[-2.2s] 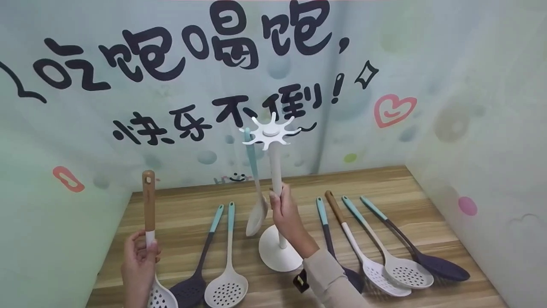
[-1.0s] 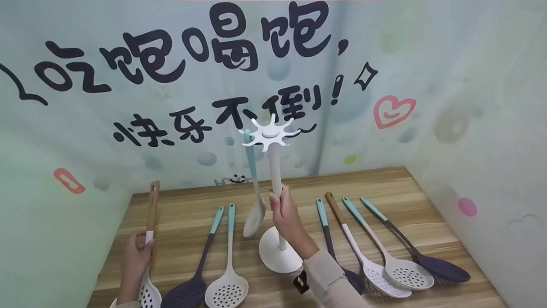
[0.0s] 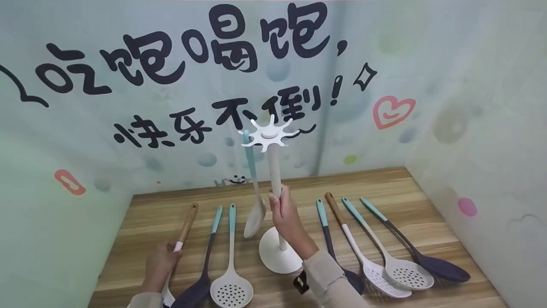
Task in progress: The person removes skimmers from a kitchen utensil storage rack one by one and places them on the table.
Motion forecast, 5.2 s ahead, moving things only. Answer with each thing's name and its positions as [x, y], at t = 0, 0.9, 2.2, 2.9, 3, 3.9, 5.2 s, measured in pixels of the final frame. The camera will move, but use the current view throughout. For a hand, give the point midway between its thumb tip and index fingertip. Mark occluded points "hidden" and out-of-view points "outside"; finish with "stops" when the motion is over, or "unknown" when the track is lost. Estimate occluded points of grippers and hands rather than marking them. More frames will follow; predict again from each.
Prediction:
left hand: [176, 243] [182, 250] [217, 217] [249, 183] [250, 180] [257, 180] [256, 184]

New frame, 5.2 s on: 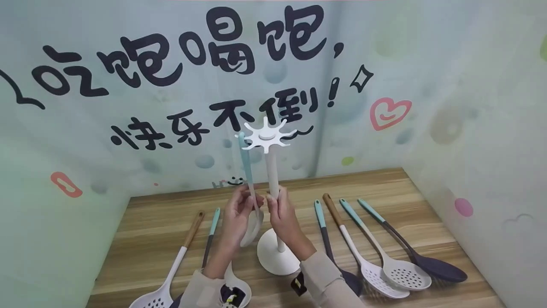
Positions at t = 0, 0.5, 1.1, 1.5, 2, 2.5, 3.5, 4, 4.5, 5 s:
white skimmer with teal handle: [252, 190] [248, 189] [229, 187] [216, 191] [194, 206] [169, 227] [122, 250] [110, 255] [113, 260] [135, 266]
left hand: [254, 185] [249, 183] [232, 181] [216, 184] [191, 193] [167, 208] [120, 233] [107, 241] [111, 246] [131, 253]

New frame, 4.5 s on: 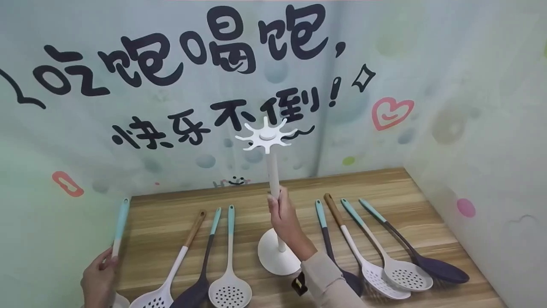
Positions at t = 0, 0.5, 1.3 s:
white skimmer with teal handle: [114, 259] [136, 265] [158, 265]
left hand: [112, 245] [132, 252] [156, 247]

